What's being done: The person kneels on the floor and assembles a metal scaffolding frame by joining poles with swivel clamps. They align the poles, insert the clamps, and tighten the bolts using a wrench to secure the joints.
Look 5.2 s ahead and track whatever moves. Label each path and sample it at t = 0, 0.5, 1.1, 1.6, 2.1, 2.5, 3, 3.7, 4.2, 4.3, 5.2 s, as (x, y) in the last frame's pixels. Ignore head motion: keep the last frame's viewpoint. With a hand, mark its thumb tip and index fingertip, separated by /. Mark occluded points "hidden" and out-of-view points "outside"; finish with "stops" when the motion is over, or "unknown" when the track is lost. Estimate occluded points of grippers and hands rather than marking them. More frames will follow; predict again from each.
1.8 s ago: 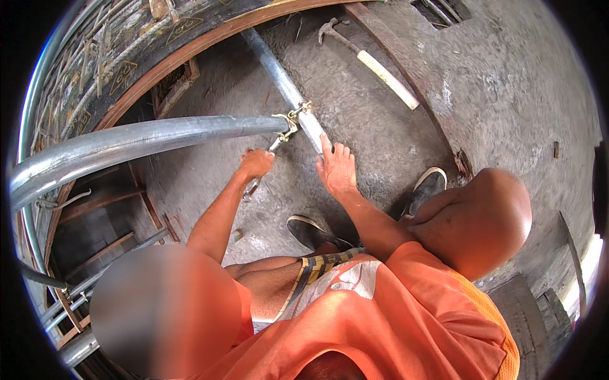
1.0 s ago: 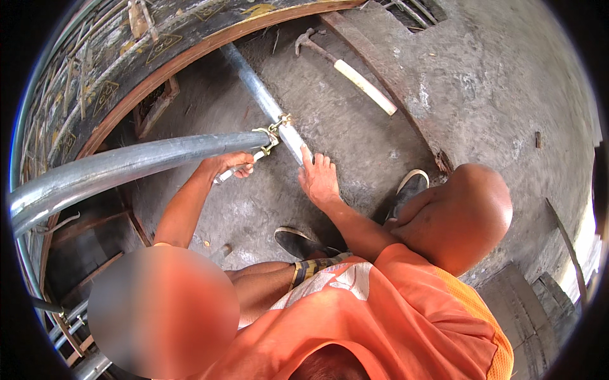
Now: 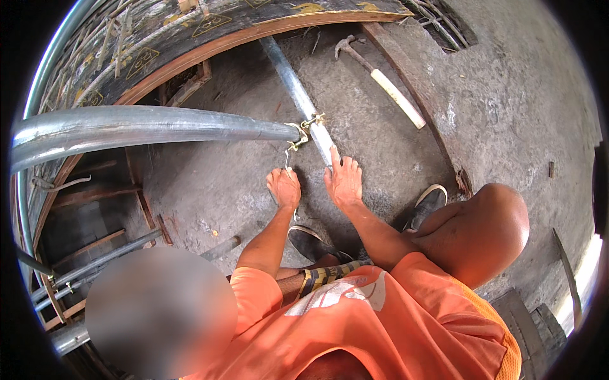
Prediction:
silver offset ring wrench: (290, 182) (276, 179) (265, 162) (261, 165) (275, 155) hidden hidden (256, 166) (243, 163) (242, 157) (289, 178)
left hand: (291, 171)/(288, 176) (285, 166)/(284, 173) (277, 156)/(280, 164) (275, 164)/(275, 172) (284, 137)/(288, 135) (288, 149)/(288, 146) (281, 152)/(285, 142) (267, 166)/(264, 168) (251, 161)/(245, 158) (246, 161)/(242, 155) (308, 195)/(301, 187)
right hand: (329, 172)/(336, 148) (327, 172)/(334, 148) (326, 173)/(333, 148) (333, 170)/(341, 145) (339, 167)/(349, 140) (344, 165)/(352, 136) (345, 165)/(354, 135) (338, 173)/(349, 144) (336, 174)/(348, 145) (336, 173)/(349, 145) (351, 172)/(360, 145)

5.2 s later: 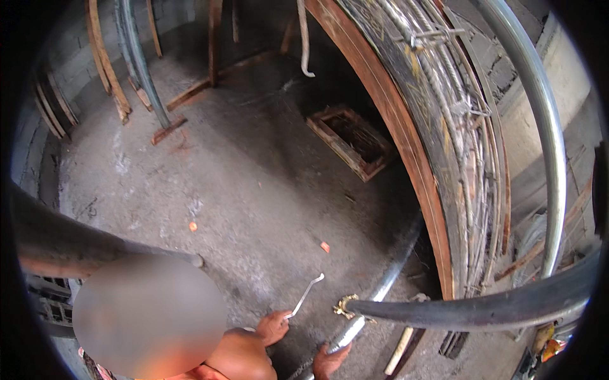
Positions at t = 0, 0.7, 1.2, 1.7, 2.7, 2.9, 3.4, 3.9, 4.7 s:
silver offset ring wrench: (299, 304) (299, 309) (299, 312) (299, 304) (315, 307) (315, 307) (315, 307) (307, 306) (316, 323)
left hand: (287, 321)/(289, 311) (285, 328)/(289, 316) (287, 328)/(290, 315) (290, 325)/(290, 312) (322, 284)/(316, 290) (323, 290)/(322, 294) (326, 290)/(324, 292) (294, 298)/(285, 289) (309, 307)/(303, 302)
right hand: (324, 345)/(351, 341) (326, 348)/(355, 347) (326, 351)/(355, 352) (325, 344)/(351, 341) (316, 335)/(342, 333) stops

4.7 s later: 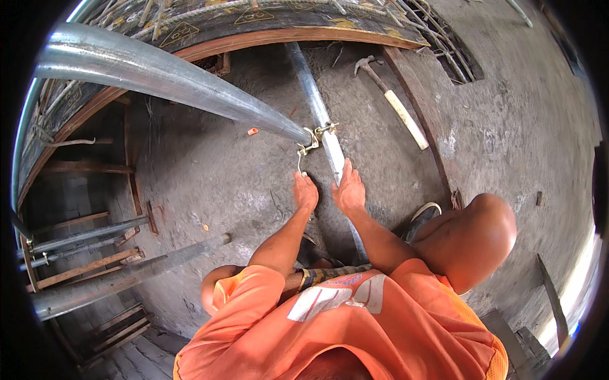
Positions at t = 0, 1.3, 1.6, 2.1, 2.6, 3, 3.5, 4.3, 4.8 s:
silver offset ring wrench: (304, 180) (275, 150) (277, 152) (272, 155) (289, 183) (299, 187) (300, 185) (252, 146) (296, 184)
left hand: (306, 174)/(302, 176) (273, 153)/(271, 157) (275, 153)/(272, 158) (270, 159)/(267, 164) (292, 192)/(286, 193) (302, 208)/(298, 199) (309, 195)/(303, 189) (244, 147)/(241, 150) (301, 189)/(300, 195)

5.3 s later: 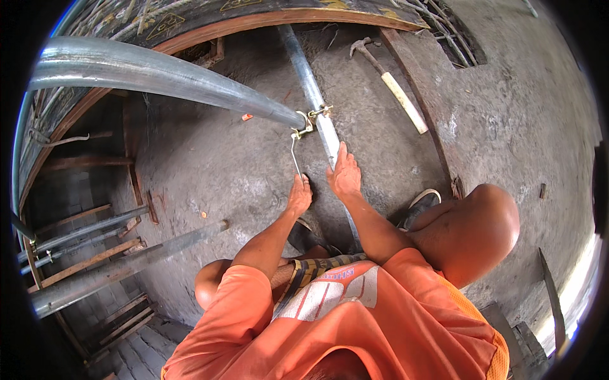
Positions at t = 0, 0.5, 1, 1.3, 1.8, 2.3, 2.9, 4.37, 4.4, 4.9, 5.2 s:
silver offset ring wrench: (299, 172) (278, 159) (260, 125) (236, 123) (295, 169) (307, 166) (311, 168) (304, 165) (305, 166) (309, 167) (312, 168)
left hand: (307, 179)/(307, 181) (283, 169)/(285, 174) (254, 115)/(255, 120) (243, 123)/(238, 135) (276, 181)/(277, 193) (300, 134)/(303, 136) (305, 130)/(310, 134) (294, 131)/(300, 130) (295, 130)/(300, 130) (297, 133)/(301, 135) (302, 135)/(305, 135)
right hand: (329, 170)/(345, 143) (329, 169)/(344, 143) (329, 170)/(344, 144) (313, 164)/(321, 142) (287, 162)/(292, 161) (300, 162)/(304, 157) (306, 167)/(307, 174) (305, 159)/(299, 170) (308, 165)/(302, 178) (305, 169)/(314, 176) (308, 174)/(317, 175)

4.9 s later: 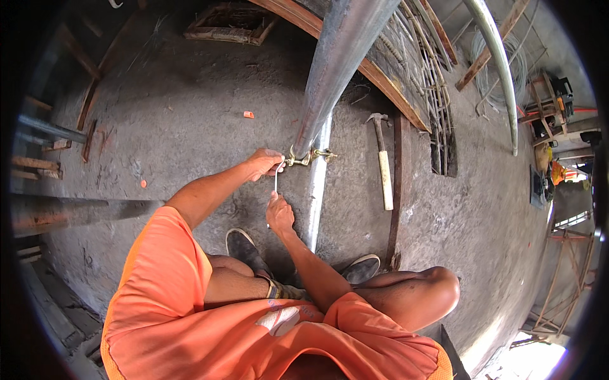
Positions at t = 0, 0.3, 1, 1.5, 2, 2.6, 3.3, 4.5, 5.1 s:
silver offset ring wrench: (276, 193) (277, 194) (273, 149) (281, 122) (275, 186) (273, 188) (271, 187) (260, 139) (327, 195)
left hand: (283, 156)/(283, 160) (286, 161)/(286, 162) (286, 153)/(286, 160) (285, 160)/(291, 165) (277, 147)/(282, 149) (279, 158)/(278, 157) (281, 159)/(283, 162) (246, 155)/(240, 167) (273, 149)/(275, 160)
right hand: (273, 193)/(274, 202) (272, 198)/(278, 203) (289, 144)/(280, 142) (285, 124)/(280, 114) (272, 184)/(262, 192) (268, 190)/(270, 195) (272, 181)/(260, 187) (236, 151)/(240, 144) (321, 193)/(323, 199)

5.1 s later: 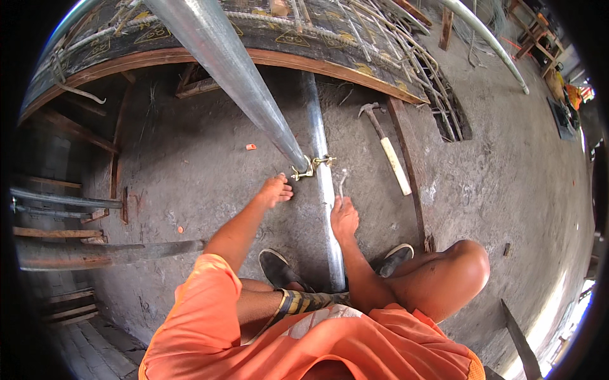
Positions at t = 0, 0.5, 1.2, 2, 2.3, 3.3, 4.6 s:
silver offset ring wrench: (342, 198) (337, 201) (340, 198) (332, 198) (330, 198) (330, 199) (336, 218)
left hand: (283, 170)/(289, 180) (291, 175)/(294, 175) (292, 173)/(295, 174) (275, 179)/(289, 185) (260, 184)/(266, 195) (312, 159)/(306, 168) (253, 85)/(253, 94)
right hand: (334, 197)/(340, 203) (320, 203)/(339, 204) (318, 203)/(342, 200) (314, 203)/(334, 202) (312, 205)/(332, 202) (312, 206)/(329, 202) (313, 214)/(334, 210)

